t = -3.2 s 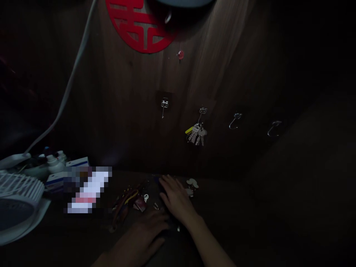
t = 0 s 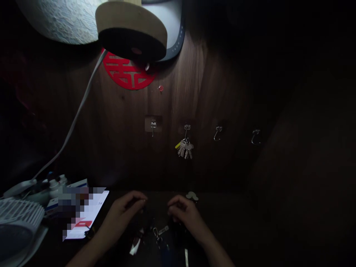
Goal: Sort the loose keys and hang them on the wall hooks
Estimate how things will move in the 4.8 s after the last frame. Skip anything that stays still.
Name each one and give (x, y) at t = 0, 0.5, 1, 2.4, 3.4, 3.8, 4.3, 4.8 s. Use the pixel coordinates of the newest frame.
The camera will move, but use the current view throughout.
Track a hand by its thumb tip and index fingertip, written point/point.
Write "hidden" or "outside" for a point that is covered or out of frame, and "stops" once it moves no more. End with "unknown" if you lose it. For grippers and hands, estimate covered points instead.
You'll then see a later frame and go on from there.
small blue fob on a ring: (144, 208) (151, 146) stops
key with blue tag and metal clip: (163, 246) (163, 246) (163, 246) (166, 239) (160, 224) (161, 218) (149, 214) (150, 165)
left hand: (144, 200)/(147, 202) (152, 138)/(153, 136) (152, 140)/(153, 139) (160, 237)/(161, 241) (154, 207)/(156, 205) (153, 205)/(155, 204) (150, 190)/(152, 188) (151, 150)/(148, 148)
right hand: (169, 206)/(169, 206) (200, 192)/(200, 194) (198, 193)/(198, 196) (192, 193)/(190, 192) (162, 210)/(159, 214) (163, 206)/(162, 199) (163, 208)/(158, 213) (177, 195)/(174, 198)

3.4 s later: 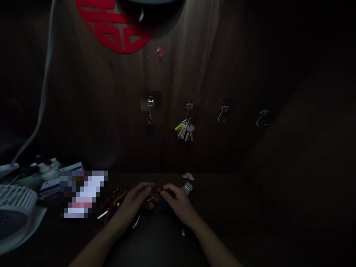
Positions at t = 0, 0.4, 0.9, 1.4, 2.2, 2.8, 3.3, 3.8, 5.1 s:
key with blue tag and metal clip: (159, 202) (160, 196) (148, 194) (147, 148) (151, 131) stops
key with black remote fob: (174, 209) (174, 209) (174, 209) (174, 209) (174, 209) (174, 209) (174, 209) hidden (168, 226)
left hand: (153, 188)/(155, 186) (152, 186)/(154, 185) (148, 172)/(150, 170) (148, 130)/(145, 128) (151, 116)/(152, 119) (150, 152)/(151, 145) (166, 203)/(174, 191) (173, 241)/(186, 220) (139, 216)/(145, 212)
right hand: (161, 190)/(158, 194) (163, 187)/(161, 180) (162, 189)/(157, 193) (177, 176)/(173, 179) (182, 175)/(178, 176) (188, 172)/(184, 173) (185, 174)/(182, 175) (182, 177)/(179, 178) (157, 213)/(146, 206)

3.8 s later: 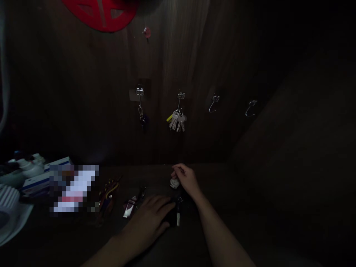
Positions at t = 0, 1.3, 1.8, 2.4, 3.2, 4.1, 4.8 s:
key with dark red tag: hidden (136, 199) (143, 197) (148, 193) (131, 176) (134, 130) (139, 138)
dark key with shiny pink tag: (130, 207) (128, 203) (148, 193) stops
left hand: (165, 225)/(178, 206) (131, 205)/(138, 202) (137, 203)/(141, 199) (146, 195)/(150, 192) (132, 167)/(131, 170) (138, 123)/(138, 125) (141, 119)/(137, 121)
right hand: (175, 167)/(172, 169) (150, 202)/(139, 196) (156, 195)/(151, 194) (152, 191)/(149, 192) (148, 189)/(140, 189) (153, 184)/(149, 183) (159, 177)/(156, 177)

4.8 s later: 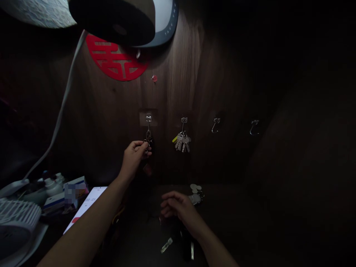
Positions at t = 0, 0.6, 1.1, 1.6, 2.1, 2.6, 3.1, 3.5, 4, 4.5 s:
dark key with shiny pink tag: (155, 218) (155, 218) (155, 218) (158, 218) (156, 208) (159, 210) (157, 209) (157, 211) (155, 210) (140, 194)
left hand: (149, 142)/(146, 144) (141, 170)/(140, 168) (142, 205)/(148, 201) (146, 215)/(151, 215) (152, 208)/(150, 208) (151, 206)/(153, 204) (153, 206)/(158, 207) (153, 209)/(156, 207) (151, 205)/(153, 206) (143, 178)/(143, 182)
right hand: (166, 200)/(163, 200) (168, 196)/(166, 197) (166, 198)/(164, 199) (165, 202)/(162, 203) (162, 204)/(158, 203) (161, 203)/(161, 208) stops

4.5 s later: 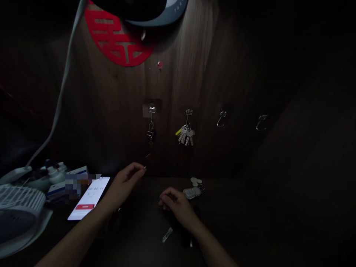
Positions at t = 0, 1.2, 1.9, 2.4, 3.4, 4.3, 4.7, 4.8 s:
dark key with shiny pink tag: (143, 185) (150, 145) (152, 150) stops
key with black remote fob: (175, 229) (175, 229) (175, 229) (175, 229) (181, 225) (163, 206) (161, 204) (161, 203)
left hand: (145, 169)/(146, 173) (148, 125)/(149, 127) (147, 167)/(148, 167) (147, 199)/(151, 199) (165, 237)/(178, 229) (156, 212)/(161, 199) (155, 204)/(156, 210) (153, 203)/(154, 210)
right hand: (161, 195)/(161, 199) (164, 195)/(164, 199) (164, 193)/(165, 198) (170, 187)/(170, 192) (192, 177)/(190, 179) (166, 210)/(160, 199) (163, 206)/(155, 198) (162, 205)/(156, 197)

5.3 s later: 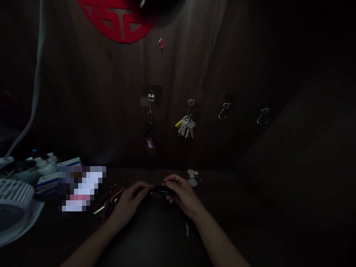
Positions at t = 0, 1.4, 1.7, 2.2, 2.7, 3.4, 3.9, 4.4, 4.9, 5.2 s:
key with black remote fob: (160, 191) (183, 186) (200, 176) (228, 128) (221, 131) stops
long key with black head: (187, 221) (187, 221) (187, 221) (187, 221) (187, 221) (187, 221) (196, 214) (184, 209) (172, 204) (172, 201)
left hand: (149, 188)/(151, 191) (154, 205)/(159, 207) (155, 206)/(159, 211) (157, 207)/(160, 211) (158, 207)/(160, 212) (157, 207)/(159, 212) (156, 207)/(159, 211) (157, 206)/(160, 210) (157, 208)/(167, 198) (159, 209)/(169, 203)
right hand: (165, 182)/(165, 182) (182, 171)/(182, 175) (202, 160)/(202, 164) (234, 113)/(233, 117) (226, 123)/(225, 122) (198, 171)/(196, 170) (198, 214)/(191, 205) (177, 204)/(179, 205) (166, 192)/(170, 198) (167, 190)/(168, 196)

